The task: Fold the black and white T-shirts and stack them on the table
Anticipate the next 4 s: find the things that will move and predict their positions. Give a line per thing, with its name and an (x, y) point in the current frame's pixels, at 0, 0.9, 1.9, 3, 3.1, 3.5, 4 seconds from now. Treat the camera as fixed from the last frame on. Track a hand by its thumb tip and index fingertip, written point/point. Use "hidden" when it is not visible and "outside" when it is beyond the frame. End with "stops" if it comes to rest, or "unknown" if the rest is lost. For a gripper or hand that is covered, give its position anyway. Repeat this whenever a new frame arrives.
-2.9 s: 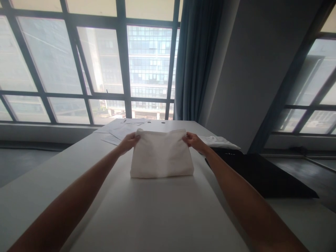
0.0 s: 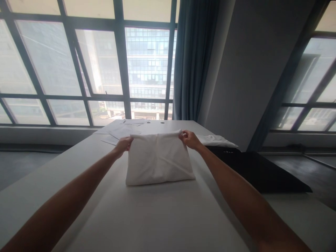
white T-shirt: (159, 160) (158, 163) (159, 165) (226, 165) (238, 165) stops
right hand: (178, 136)/(179, 136) (166, 154)/(173, 150) (175, 161)/(178, 158) unknown

